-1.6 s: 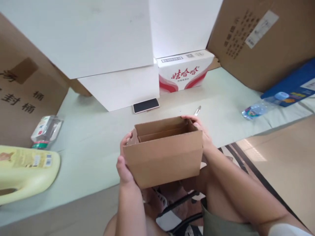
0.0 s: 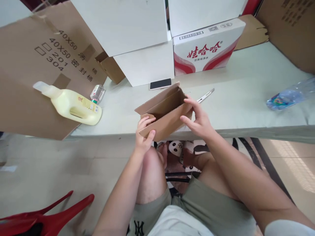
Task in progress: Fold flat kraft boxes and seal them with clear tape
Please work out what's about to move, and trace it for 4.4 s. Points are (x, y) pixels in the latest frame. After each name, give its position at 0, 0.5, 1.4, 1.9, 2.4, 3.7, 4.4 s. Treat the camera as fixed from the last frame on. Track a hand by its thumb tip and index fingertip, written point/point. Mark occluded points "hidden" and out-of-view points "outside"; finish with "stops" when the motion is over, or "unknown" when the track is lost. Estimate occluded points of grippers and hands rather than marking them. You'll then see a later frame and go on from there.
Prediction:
small kraft cardboard box: (165, 113) (169, 112) (168, 105) (175, 106) (170, 107) (169, 114) (170, 116)
white utility knife: (206, 96) (206, 96) (206, 96) (206, 96) (206, 96) (205, 96) (192, 102)
left hand: (155, 131)/(156, 121) (156, 130)/(159, 122) (153, 113)/(141, 98) (166, 126)/(161, 107) (155, 123)/(153, 104) (166, 96)/(168, 88) (168, 96)/(168, 88)
right hand: (181, 117)/(184, 100) (189, 114)/(190, 105) (187, 113)/(188, 101) (186, 113)/(189, 100) (189, 109)/(189, 101) (192, 107)/(194, 101) (199, 114)/(195, 112)

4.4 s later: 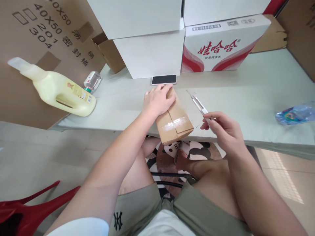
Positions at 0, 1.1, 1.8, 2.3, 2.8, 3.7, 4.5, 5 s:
small kraft cardboard box: (173, 119) (173, 119) (172, 119) (170, 119) (172, 119) (150, 116) (145, 118) (150, 119)
white utility knife: (200, 106) (185, 152) (199, 152) (199, 152) (240, 147) (196, 116) stops
left hand: (172, 95)/(174, 86) (171, 94)/(173, 86) (171, 95)/(173, 86) (171, 95)/(173, 86) (170, 94)/(173, 86) (131, 97)/(132, 105) (125, 134)/(119, 117) (132, 131)/(131, 125)
right hand: (208, 123)/(203, 119) (178, 148)/(175, 151) (186, 142)/(186, 151) (187, 142)/(188, 152) (220, 131)/(215, 141) (177, 127)/(174, 120) (171, 132)/(172, 113) (174, 124)/(172, 113)

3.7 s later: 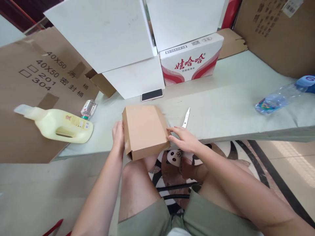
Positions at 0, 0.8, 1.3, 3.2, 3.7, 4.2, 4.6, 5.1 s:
small kraft cardboard box: (145, 130) (140, 134) (144, 133) (156, 130) (233, 85) (227, 51) stops
left hand: (123, 119)/(125, 125) (120, 153)/(114, 138) (127, 149)/(127, 143) (115, 125)/(120, 126) (108, 128)/(115, 127) (107, 124)/(114, 126) (101, 129)/(107, 129) (92, 137)/(92, 140)
right hand: (168, 137)/(165, 130) (163, 143)/(162, 125) (163, 135)/(161, 125) (170, 122)/(172, 119) (229, 100)/(242, 100) (245, 60)/(244, 59) (189, 92)/(187, 92) (117, 111)/(117, 108)

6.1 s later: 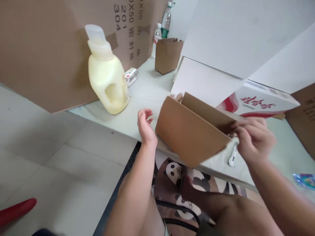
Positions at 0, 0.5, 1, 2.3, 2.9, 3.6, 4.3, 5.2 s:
small kraft cardboard box: (194, 130) (209, 137) (208, 136) (201, 119) (217, 133) (203, 143) (202, 144) (222, 156)
white utility knife: (233, 155) (233, 155) (233, 155) (233, 155) (233, 155) (233, 155) (227, 145) (266, 156)
left hand: (143, 113)/(149, 113) (193, 121)/(194, 121) (195, 119)/(193, 122) (180, 115)/(179, 114) (203, 135)/(197, 145) (203, 126)/(196, 116) (207, 126)/(198, 117) (216, 136)/(211, 125)
right hand: (236, 128)/(232, 139) (243, 149)/(235, 146) (239, 152)/(251, 138) (232, 157)/(231, 136) (253, 156)/(242, 137) (235, 156)/(222, 141) (232, 154)/(229, 143) (258, 155)/(253, 152)

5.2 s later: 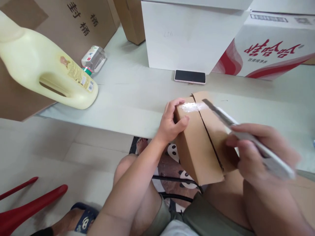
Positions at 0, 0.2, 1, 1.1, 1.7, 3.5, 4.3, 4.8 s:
small kraft cardboard box: (204, 138) (199, 138) (193, 134) (187, 132) (172, 118) (178, 122) (175, 110) (167, 100)
white utility knife: (246, 138) (230, 136) (276, 137) (232, 119) (221, 94) stops
left hand: (188, 116)/(184, 102) (189, 117)/(184, 102) (180, 113)/(175, 99) (176, 110)/(170, 97) unknown
right hand: (234, 138)/(229, 133) (216, 138)/(212, 127) (270, 136)/(258, 124) (228, 124)/(231, 111) (216, 127)/(209, 118) (246, 125)/(228, 128) (234, 123)/(223, 123) (231, 115)/(218, 117)

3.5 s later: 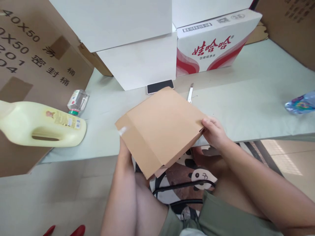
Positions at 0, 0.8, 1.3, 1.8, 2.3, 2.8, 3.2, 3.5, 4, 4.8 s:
small kraft cardboard box: (161, 130) (155, 120) (144, 114) (138, 109) (210, 92) outside (253, 40) stops
left hand: (132, 125)/(131, 127) (123, 117)/(129, 118) (114, 119)/(126, 112) unknown
right hand: (201, 119)/(195, 123) (193, 119)/(191, 120) (190, 113)/(186, 116) (179, 117)/(179, 114) (245, 113)/(241, 114) (306, 59)/(306, 56) (230, 93)/(230, 90) (181, 103)/(182, 100) (161, 94)/(160, 88) (165, 113)/(161, 106)

